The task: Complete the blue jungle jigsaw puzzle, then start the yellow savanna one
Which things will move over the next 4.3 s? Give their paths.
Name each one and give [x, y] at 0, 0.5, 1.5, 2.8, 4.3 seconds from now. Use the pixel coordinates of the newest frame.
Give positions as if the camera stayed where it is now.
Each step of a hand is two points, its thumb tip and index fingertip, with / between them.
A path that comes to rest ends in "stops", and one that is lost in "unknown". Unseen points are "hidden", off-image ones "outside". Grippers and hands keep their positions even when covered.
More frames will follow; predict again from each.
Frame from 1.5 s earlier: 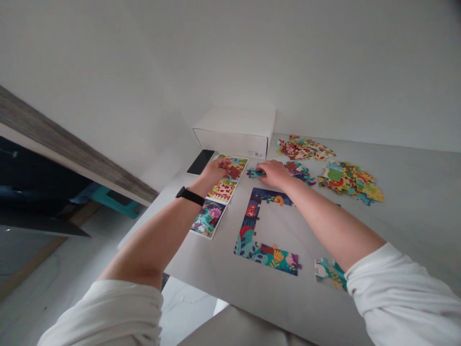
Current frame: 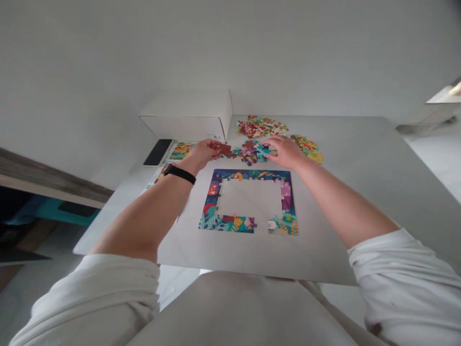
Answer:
reddish-brown puzzle piece: [224, 150] [228, 157] hidden hidden [248, 144]
left hand: [221, 155]/[220, 147] [225, 164]/[223, 153] [219, 152]/[218, 148] [236, 160]/[238, 146] [235, 158]/[236, 148]
right hand: [266, 156]/[260, 146] [271, 157]/[265, 146] [243, 155]/[236, 144] [245, 154]/[237, 143] [264, 158]/[258, 155]

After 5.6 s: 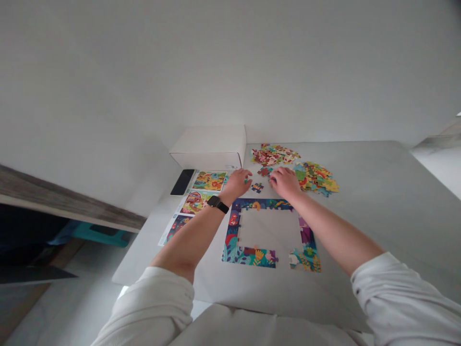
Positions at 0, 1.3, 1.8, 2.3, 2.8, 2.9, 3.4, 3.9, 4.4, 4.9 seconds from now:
reddish-brown puzzle piece: [264, 172] [264, 172] [264, 172] [265, 171] [253, 174] [251, 178] [252, 181] [252, 182] [253, 184] [254, 186]
dark blue puzzle piece: [257, 187] [264, 178] [260, 185] hidden hidden hidden hidden hidden hidden hidden
turquoise patterned puzzle piece: hidden hidden hidden [284, 171] [281, 168] [279, 167] [269, 171] hidden hidden hidden
left hand: [248, 180]/[250, 176] [256, 187]/[259, 176] [255, 184]/[256, 173] [263, 175]/[262, 166] [251, 180]/[251, 165] [249, 183]/[250, 168] [251, 186]/[254, 178] [268, 188]/[269, 183] [263, 189]/[265, 182] [237, 184]/[237, 178]
right hand: [272, 181]/[271, 180] [282, 185]/[278, 179] [279, 174]/[275, 169] [284, 174]/[277, 169] [286, 168]/[282, 164] [283, 169]/[279, 165] [276, 175]/[269, 169] [279, 180]/[274, 176] [283, 166]/[284, 164] [290, 177]/[291, 171]

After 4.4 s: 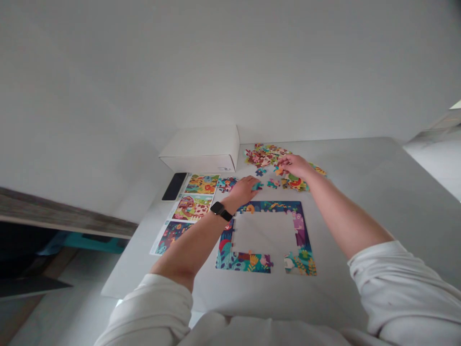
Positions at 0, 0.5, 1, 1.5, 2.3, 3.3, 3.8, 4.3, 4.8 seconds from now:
orange and teal puzzle piece: [281, 171] [281, 179] [281, 182] [279, 185] [278, 188] [310, 163] [296, 171] [284, 178] [269, 176]
left hand: [257, 191]/[260, 184] [230, 187]/[230, 181] [232, 194]/[232, 186] [229, 194]/[233, 186] [234, 195]/[238, 189] [228, 189]/[231, 183] stops
right hand: [277, 167]/[277, 164] [284, 179]/[285, 172] [282, 181]/[283, 177] [280, 183]/[282, 179] [277, 186]/[279, 182] [314, 162]/[318, 160] [298, 173]/[301, 167] [289, 181]/[289, 175] [277, 176]/[272, 172]

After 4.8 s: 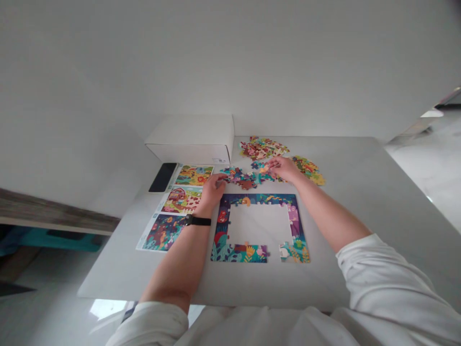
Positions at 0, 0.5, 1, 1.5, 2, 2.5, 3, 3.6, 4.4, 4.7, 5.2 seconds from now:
reddish-brown puzzle piece: [246, 185] [246, 185] [246, 185] [241, 182] [258, 169] hidden hidden hidden hidden hidden hidden
left hand: [223, 182]/[227, 177] [223, 182]/[226, 177] [224, 182]/[227, 177] [224, 182]/[227, 177] [224, 182]/[227, 177] [224, 183]/[227, 178] [224, 183]/[227, 178] [227, 182]/[221, 169] [227, 182]/[228, 172] stops
right hand: [272, 170]/[268, 165] [261, 182]/[254, 173] [256, 175]/[254, 169] [250, 183]/[245, 174] [261, 175]/[256, 165] [251, 185]/[245, 174] [252, 185]/[248, 177] [238, 176]/[235, 166] [251, 167]/[246, 161] [260, 165]/[255, 161] [237, 172]/[235, 167]

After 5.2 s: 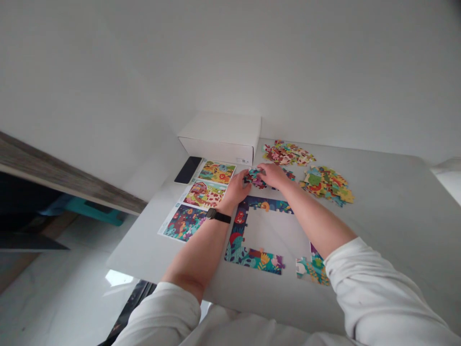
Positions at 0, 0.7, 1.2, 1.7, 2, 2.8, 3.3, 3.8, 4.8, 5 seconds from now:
brown puzzle piece: hidden hidden hidden [249, 171] [248, 169] [238, 164] [237, 165] [241, 170] [247, 178] [248, 179]
pink and purple puzzle piece: hidden [259, 181] [261, 179] [264, 178] [270, 172] [284, 180] hidden hidden hidden hidden
left hand: [249, 185]/[249, 171] [249, 184]/[252, 175] [248, 184]/[249, 180] [244, 176]/[243, 176] [243, 172]/[241, 172] [233, 167]/[231, 167] [232, 167]/[231, 168] unknown
right hand: [259, 175]/[257, 169] [284, 171]/[282, 168] [261, 183]/[259, 176] [267, 178]/[267, 177] [270, 173]/[273, 171] [287, 175]/[285, 169] [256, 179]/[254, 176] [264, 176]/[261, 172] [265, 183]/[262, 175] [266, 181]/[261, 174]

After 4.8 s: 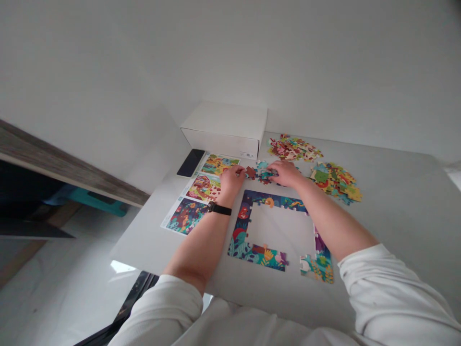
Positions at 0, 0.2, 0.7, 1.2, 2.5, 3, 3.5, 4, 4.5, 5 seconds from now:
teal and white puzzle piece: hidden hidden [263, 166] [270, 168] [303, 226] [299, 233] [298, 239] [296, 239] [281, 236] [280, 236]
left hand: [244, 172]/[245, 172] [243, 169]/[243, 169] [243, 169]/[244, 168] [243, 169]/[246, 168] [293, 230]/[289, 221] [297, 237]/[292, 228] [297, 240]/[295, 233] [293, 236]/[294, 234] [282, 235]/[280, 233] [278, 235]/[275, 233]
right hand: [270, 178]/[266, 170] [270, 176]/[265, 169] [270, 177]/[266, 168] [273, 174]/[269, 166] [308, 236]/[311, 229] [307, 233]/[305, 227] [304, 240]/[304, 235] [301, 239]/[302, 235] [285, 235]/[287, 234] [285, 235]/[284, 234]

